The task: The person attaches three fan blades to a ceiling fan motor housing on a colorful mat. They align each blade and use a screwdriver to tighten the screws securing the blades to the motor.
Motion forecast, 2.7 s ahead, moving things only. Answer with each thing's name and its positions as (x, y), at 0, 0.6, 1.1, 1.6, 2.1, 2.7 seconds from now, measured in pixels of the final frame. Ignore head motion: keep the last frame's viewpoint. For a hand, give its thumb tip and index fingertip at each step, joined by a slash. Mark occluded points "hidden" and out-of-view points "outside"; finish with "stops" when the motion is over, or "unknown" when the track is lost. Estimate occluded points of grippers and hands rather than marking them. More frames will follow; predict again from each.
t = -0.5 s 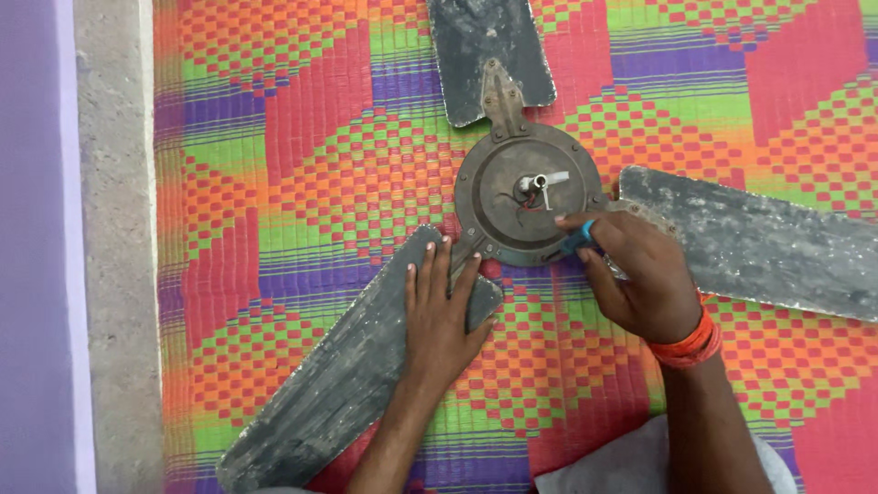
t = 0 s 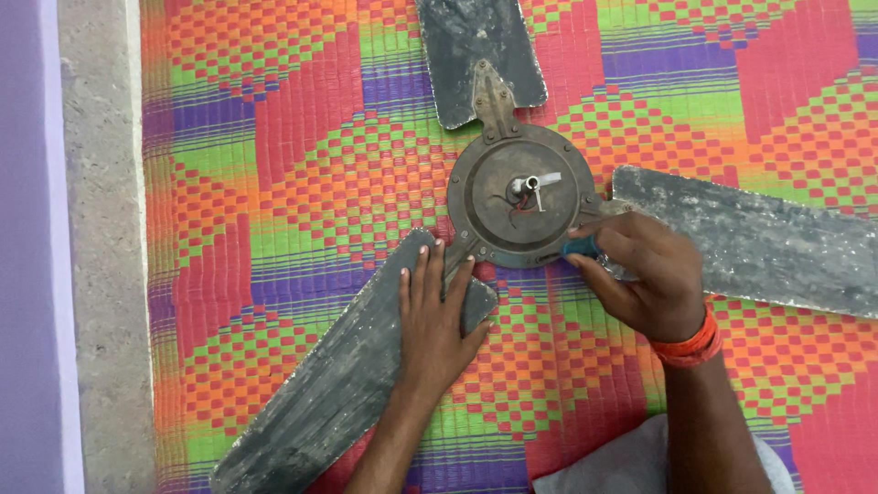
blue-handled screwdriver: (576, 248) (578, 241) (578, 250) (576, 254) (582, 259) (605, 259)
right hand: (568, 255)/(590, 237) (577, 251)/(595, 232) (569, 259)/(598, 239) (576, 264)/(586, 246) (563, 260)/(586, 237) (588, 265)/(609, 236)

